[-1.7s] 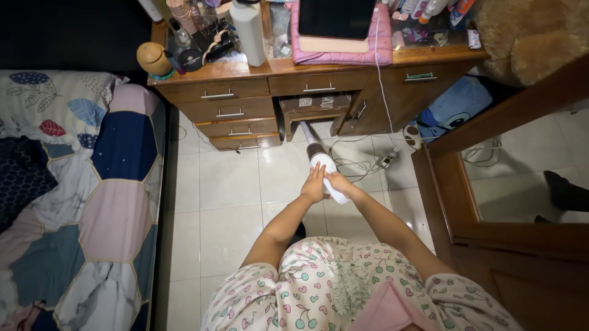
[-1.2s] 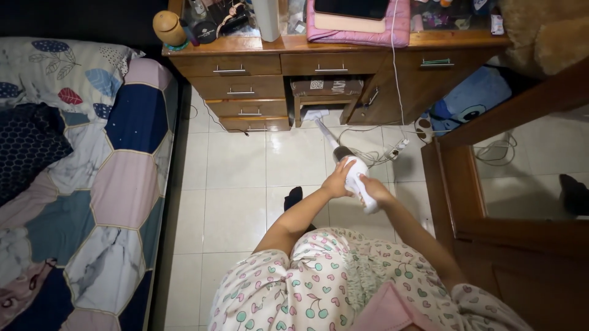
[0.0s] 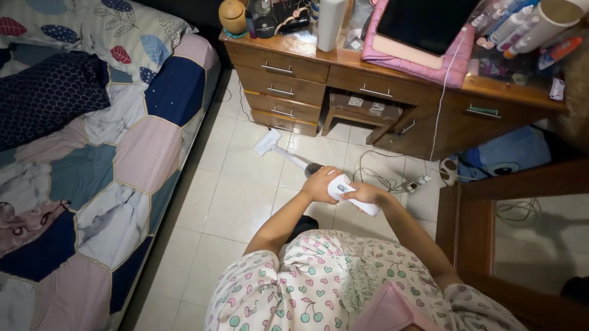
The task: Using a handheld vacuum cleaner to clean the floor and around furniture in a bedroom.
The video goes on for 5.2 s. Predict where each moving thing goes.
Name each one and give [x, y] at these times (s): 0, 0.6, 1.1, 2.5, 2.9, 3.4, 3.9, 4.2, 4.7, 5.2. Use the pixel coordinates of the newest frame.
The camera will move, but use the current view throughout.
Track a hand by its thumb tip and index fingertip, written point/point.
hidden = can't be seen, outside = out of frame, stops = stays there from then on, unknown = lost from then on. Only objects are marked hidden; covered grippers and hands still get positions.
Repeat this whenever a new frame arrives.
white stick vacuum cleaner: [326, 178] [314, 162] [321, 157] [344, 161] [302, 166] [279, 176] [286, 169] [297, 187] [294, 186] [295, 190]
left hand: [336, 201]/[343, 172] [329, 182]/[326, 152] [334, 177]/[336, 146] [355, 183]/[365, 153] [310, 172]/[298, 149] [277, 176]/[271, 163] [287, 168]/[280, 154] [294, 190]/[284, 182] [314, 193]/[287, 190] [323, 191]/[314, 182]
right hand: [342, 196]/[344, 196] [335, 182]/[337, 175] [339, 168]/[343, 168] [363, 167]/[367, 175] [312, 158]/[304, 164] [278, 178]/[274, 183] [287, 168]/[284, 173] [293, 194]/[292, 197] [304, 201]/[303, 201] [327, 200]/[319, 198]

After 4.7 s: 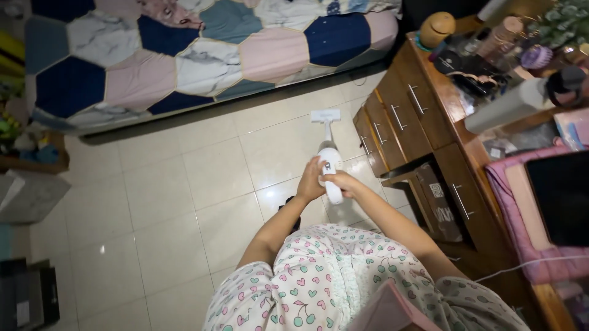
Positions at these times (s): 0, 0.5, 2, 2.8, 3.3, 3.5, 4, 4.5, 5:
white stick vacuum cleaner: [329, 161] [325, 165] [251, 134] [177, 144] [162, 172] [165, 157] [149, 170] [183, 174] [196, 180]
left hand: [332, 183]/[323, 156] [339, 190]/[343, 178] [277, 140]/[274, 127] [204, 132]/[196, 128] [189, 162]/[178, 154] [192, 142]/[179, 136] [172, 150]/[162, 146] [206, 154]/[194, 151] [210, 161]/[199, 157]
right hand: [321, 177]/[319, 177] [333, 197]/[330, 190] [276, 139]/[279, 139] [201, 133]/[213, 131] [186, 164]/[186, 157] [187, 145]/[193, 140] [176, 152]/[180, 147] [205, 158]/[210, 149] [211, 163]/[212, 159]

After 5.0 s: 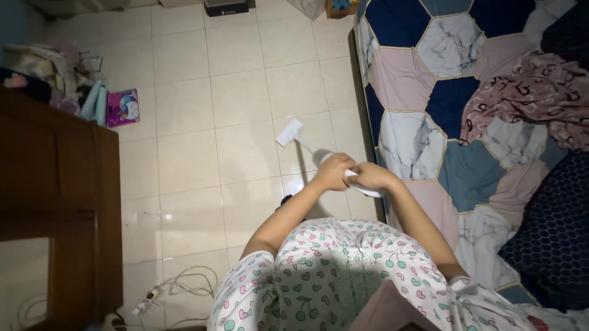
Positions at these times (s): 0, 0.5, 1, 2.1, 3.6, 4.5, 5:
white stick vacuum cleaner: [331, 164] [312, 181] [327, 184] [333, 158] [322, 128] [296, 54] [297, 22]
left hand: [348, 180]/[353, 170] [332, 201]/[337, 188] [355, 203]/[354, 191] [352, 176]/[355, 165] [341, 144]/[339, 134] [304, 77]/[304, 54] [303, 44]/[306, 19]
right hand: [345, 180]/[349, 181] [329, 203]/[333, 192] [353, 199]/[353, 204] [352, 184]/[350, 174] [336, 150]/[331, 148] [304, 66]/[299, 69] [307, 35]/[301, 37]

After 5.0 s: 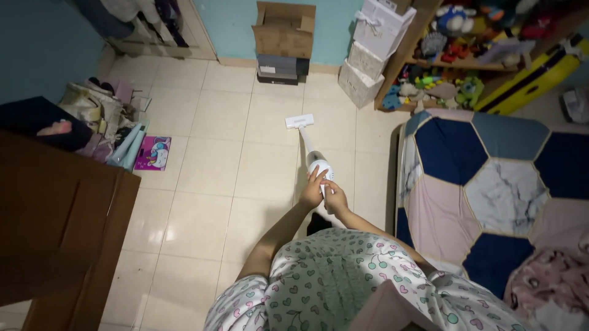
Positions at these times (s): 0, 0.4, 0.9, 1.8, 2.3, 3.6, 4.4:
white stick vacuum cleaner: [318, 167] [323, 150] [322, 138] [315, 126] [293, 111] [316, 129] [289, 129]
left hand: [320, 189]/[328, 168] [328, 178]/[325, 155] [329, 153]/[319, 129] [316, 144]/[314, 119] [295, 128]/[290, 102] [319, 149]/[320, 120] [279, 139]/[303, 125]
right hand: [326, 185]/[320, 183] [329, 163]/[322, 164] [329, 150]/[324, 147] [321, 140]/[316, 140] [294, 126]/[290, 126] [315, 145]/[316, 138] [284, 140]/[274, 134]

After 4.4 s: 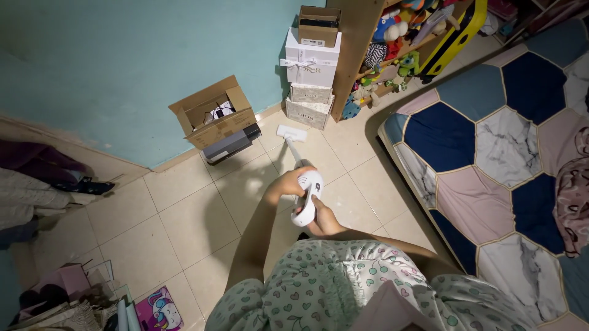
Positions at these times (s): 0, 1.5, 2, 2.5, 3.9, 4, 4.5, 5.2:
white stick vacuum cleaner: [309, 181] [364, 218] [364, 209] [354, 221] [372, 217] [374, 219] [362, 220] [380, 186]
left hand: [305, 196]/[315, 169] [359, 232]/[373, 206] [361, 227]/[373, 200] [351, 239]/[363, 210] [367, 235]/[375, 209] [372, 235]/[379, 212] [361, 239]/[371, 216] [402, 206]/[401, 190]
right hand: [314, 194]/[301, 195] [375, 233]/[359, 237] [373, 230]/[361, 232] [364, 238]/[352, 242] [367, 242]/[375, 238] [368, 244]/[377, 237] [362, 251]/[368, 236] [409, 214]/[407, 200]

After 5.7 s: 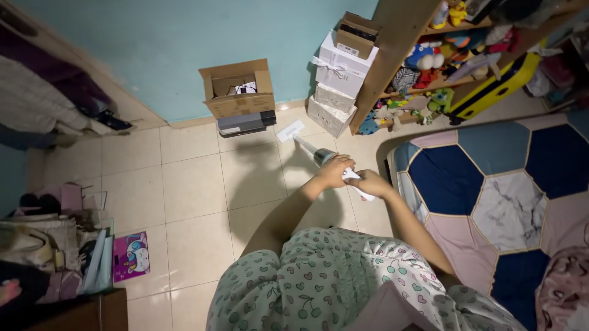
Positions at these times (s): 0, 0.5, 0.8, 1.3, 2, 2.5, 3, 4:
white stick vacuum cleaner: [331, 162] [303, 157] [311, 165] [306, 172] [299, 166] [295, 150] [311, 136] [298, 129]
left hand: [351, 180]/[353, 168] [314, 172]/[321, 162] [324, 182]/[329, 172] [325, 187]/[328, 177] [325, 178]/[324, 167] [322, 153]/[318, 144] [342, 130]/[332, 128] [318, 122]/[313, 113]
right hand: [346, 182]/[351, 184] [314, 173]/[312, 181] [322, 180]/[323, 186] [322, 188]/[325, 189] [326, 181]/[326, 177] [322, 157]/[322, 156] [340, 137]/[346, 136] [321, 123]/[318, 119]

